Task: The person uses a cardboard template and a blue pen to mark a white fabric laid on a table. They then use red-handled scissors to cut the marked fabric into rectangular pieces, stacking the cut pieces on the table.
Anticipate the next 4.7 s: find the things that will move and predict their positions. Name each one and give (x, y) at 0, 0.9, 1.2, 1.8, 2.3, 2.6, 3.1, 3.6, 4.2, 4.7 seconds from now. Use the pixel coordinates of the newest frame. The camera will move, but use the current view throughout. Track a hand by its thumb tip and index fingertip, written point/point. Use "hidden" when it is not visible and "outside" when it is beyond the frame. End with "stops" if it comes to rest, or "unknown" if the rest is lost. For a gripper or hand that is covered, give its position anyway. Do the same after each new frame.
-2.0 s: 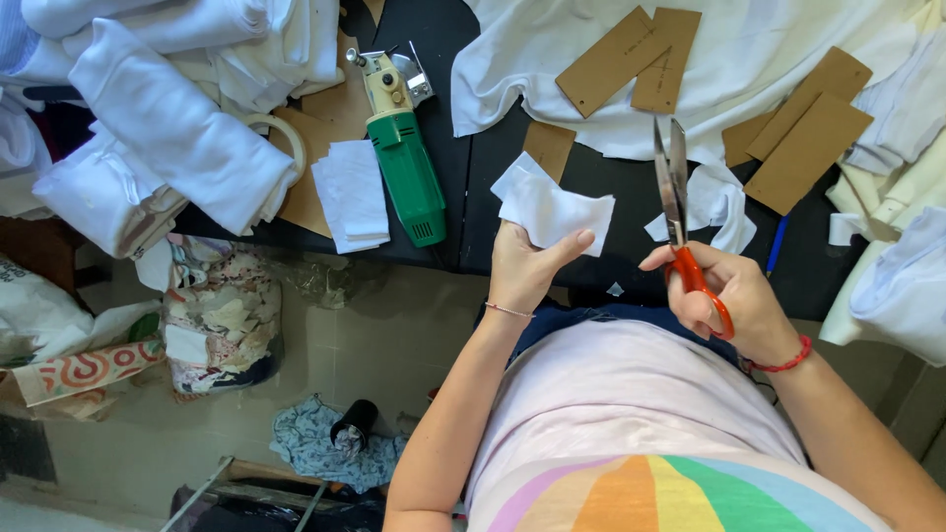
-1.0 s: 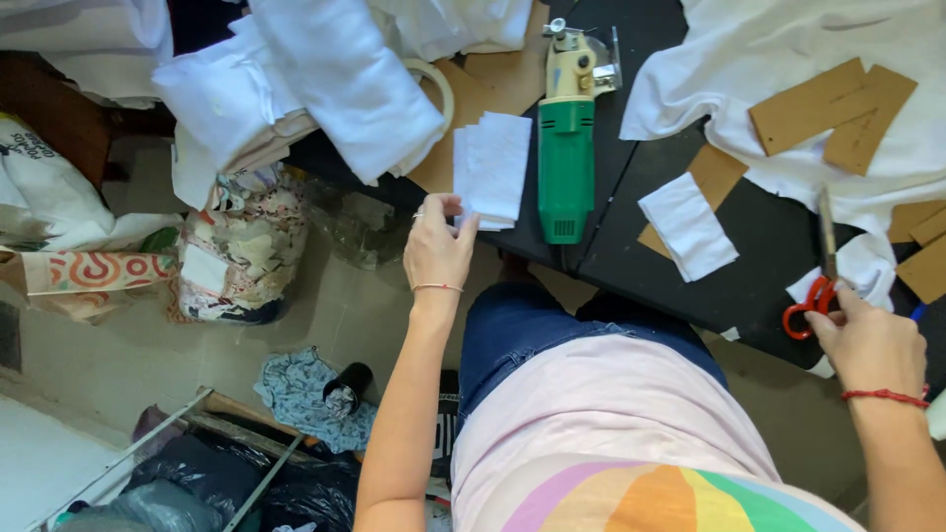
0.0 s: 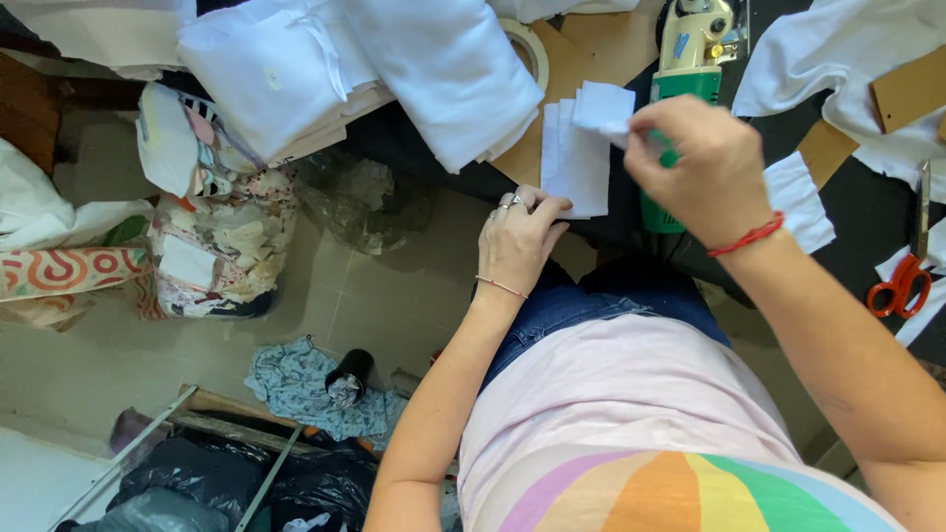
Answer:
red-handled scissors: (913, 260) (913, 260) (913, 260) (913, 260) (913, 260) (913, 260) (917, 257) outside outside outside
small white fabric rectangle: (798, 204) (798, 204) (796, 197) (778, 211) (608, 187) (590, 154) stops
small white fabric rectangle: (603, 115) (603, 190) (708, 185) (762, 110) stops
white fabric scrap strip: (931, 273) (931, 273) (931, 273) (931, 273) (931, 273) (931, 273) (931, 273) (942, 253) (858, 316) (858, 263)
left hand: (562, 224)/(563, 204) (612, 162)/(608, 160) (749, 168)/(750, 130) (820, 166)/(818, 161) (626, 146)/(621, 115) (675, 130)/(687, 85) outside outside outside (931, 308)/(922, 302)
right hand: (634, 136)/(630, 135) (642, 229)/(638, 235) (800, 210)/(827, 191) (816, 229)/(850, 236) (654, 218)/(676, 144) (751, 236)/(751, 203) (923, 307)/outside outside outside outside

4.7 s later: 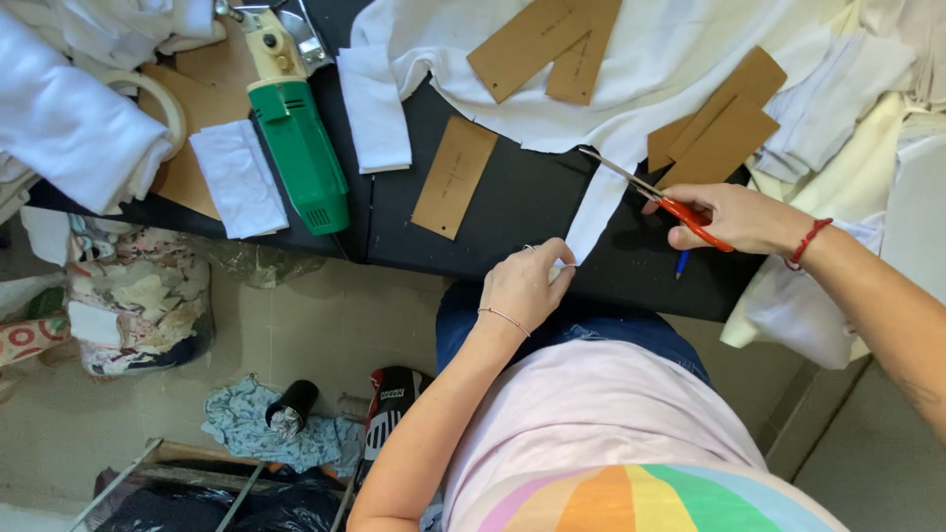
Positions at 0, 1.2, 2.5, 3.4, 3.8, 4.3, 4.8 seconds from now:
red-handled scissors: (661, 199) (578, 250) (660, 251) (669, 252) stops
white fabric scrap strip: (585, 229) (391, 284) hidden hidden hidden hidden hidden
brown cardboard template: (529, 41) (529, 41) (544, 15) outside stops
brown cardboard template: (454, 177) (454, 177) (454, 177) (454, 177) (471, 153) (298, 37) (298, 37)
brown cardboard template: (720, 148) (720, 148) (720, 148) (712, 152) (683, 85) outside outside
brown cardboard template: (732, 95) (732, 95) (732, 95) (768, 95) (738, 12) outside outside
brown cardboard template: (665, 143) (665, 143) (665, 143) (674, 128) (640, 80) outside outside
left hand: (568, 268)/(565, 263) (357, 263)/(335, 268) (523, 59)/(499, 3) (424, 34)/outside (463, 137)/(453, 112) outside (471, 113)/(456, 112)
right hand: (663, 238)/(647, 219) (572, 295)/(567, 258) (666, 289)/(676, 259) (684, 119)/(751, 101) (679, 48)/(695, 31) outside (664, 89)/(682, 112)

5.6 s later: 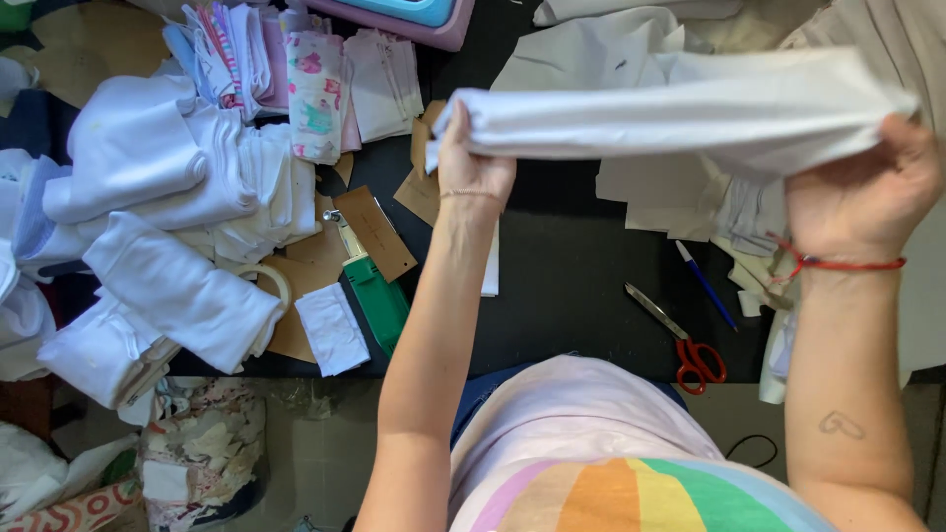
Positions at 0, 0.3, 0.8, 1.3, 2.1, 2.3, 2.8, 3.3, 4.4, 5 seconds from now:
blue pen: (705, 284) (705, 284) (705, 284) (705, 284) (705, 284) (705, 284) (705, 284) (705, 284) (652, 256) (417, 241)
large white fabric sheet: (680, 115) (694, 95) (668, 231) (667, 257) (663, 203) (659, 182) (666, 177) (660, 189) (631, 179) (631, 179)
left hand: (458, 102)/(470, 96) (432, 110)/(428, 74) (527, 306)/(508, 284) (518, 351)/(511, 313) (531, 233)/(534, 219) (533, 185)/(518, 201) (525, 236)/(499, 203) (494, 256)/(491, 237) (495, 261)/(498, 260) (340, 291)/(344, 285)

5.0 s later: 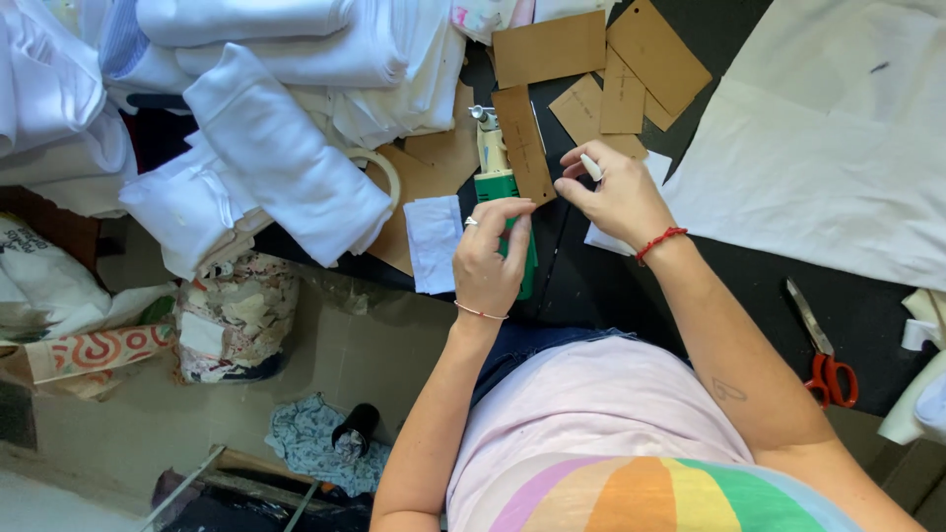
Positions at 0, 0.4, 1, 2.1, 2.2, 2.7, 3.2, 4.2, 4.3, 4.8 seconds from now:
blue pen: (594, 170) (654, 94) (727, 114) (800, 175) (796, 175) (799, 177) (892, 176) (833, 109) (850, 107) (792, 129)
brown cardboard template: (659, 56) (652, 52) (644, 127) (714, 187) (713, 185) (724, 179) (725, 176) (724, 172) (734, 170) (727, 177)
left hand: (524, 214)/(535, 209) (488, 204)/(495, 195) (553, 201)/(572, 198) (684, 194)/(709, 186) (712, 201)/(739, 195) (740, 213)/(755, 205) (728, 228)/(745, 206) (723, 240)/(745, 212) (715, 228)/(734, 213) (688, 218)/(696, 208)
right hand: (562, 185)/(563, 165) (626, 104)/(628, 81) (681, 104)/(679, 105) (745, 169)/(762, 162) (742, 169)/(759, 162) (747, 171)/(763, 162) (879, 133)/(854, 123) (769, 135)/(773, 136) (803, 124)/(789, 115) (749, 157)/(754, 130)

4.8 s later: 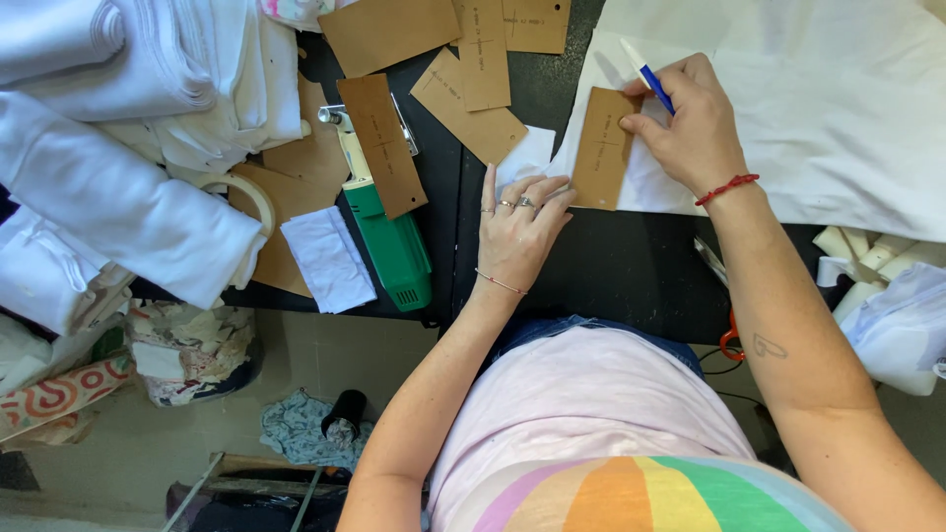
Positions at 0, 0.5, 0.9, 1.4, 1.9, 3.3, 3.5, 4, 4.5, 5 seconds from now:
blue pen: (656, 89) (660, 89) (662, 87) (661, 85) (662, 86) (697, 89) (733, 99) (681, 196) (686, 173) (735, 172)
brown cardboard template: (603, 148) (601, 157) (602, 156) (602, 157) (605, 149) (609, 135) (612, 134) (613, 150) (615, 159) (678, 160)
left hand: (567, 202)/(569, 193) (568, 206)/(568, 189) (569, 209)/(565, 169) (572, 203)/(577, 190) (626, 201)/(631, 168) (622, 164)/(635, 133) (623, 161)/(639, 132) (621, 154)/(633, 116) (601, 198)/(617, 124) (581, 169)/(610, 126)
right hand: (627, 119)/(627, 89) (633, 113)/(628, 99) (636, 110)/(629, 98) (636, 108)/(627, 98) (635, 106)/(632, 92) (648, 88)/(652, 83) (684, 95)/(690, 91) (659, 183)/(662, 170) (663, 199)/(654, 173) (686, 186)/(703, 169)

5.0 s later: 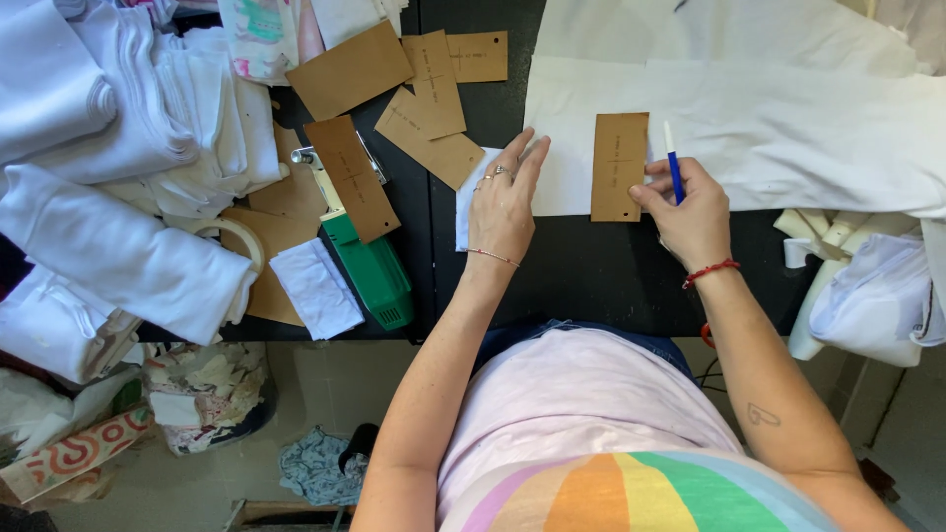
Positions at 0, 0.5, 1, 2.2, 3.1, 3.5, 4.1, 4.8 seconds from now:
red-handled scissors: (707, 334) (707, 334) (707, 334) (707, 334) (707, 334) (707, 334) (741, 354) (512, 330)
blue pen: (674, 171) (661, 174) (659, 173) (722, 126) (662, 216) (797, 265) (742, 242) (742, 242)
brown cardboard template: (619, 167) (609, 168) (611, 166) (613, 163) (610, 168) (609, 170) (372, 76) (372, 76)
left hand: (533, 184)/(548, 143) (592, 178)/(610, 167) (597, 183)/(613, 168) (607, 170)/(628, 129) (609, 171)/(629, 132) (614, 236)/(626, 166) (428, 162)/(382, 136) (516, 222)/(507, 210)
right hand: (633, 189)/(646, 172) (625, 193)/(637, 176) (627, 192)/(639, 176) (684, 116)/(689, 113) (647, 217)/(652, 199) (752, 271)/(775, 295) (714, 343)/(732, 303) (560, 340)/(560, 328)

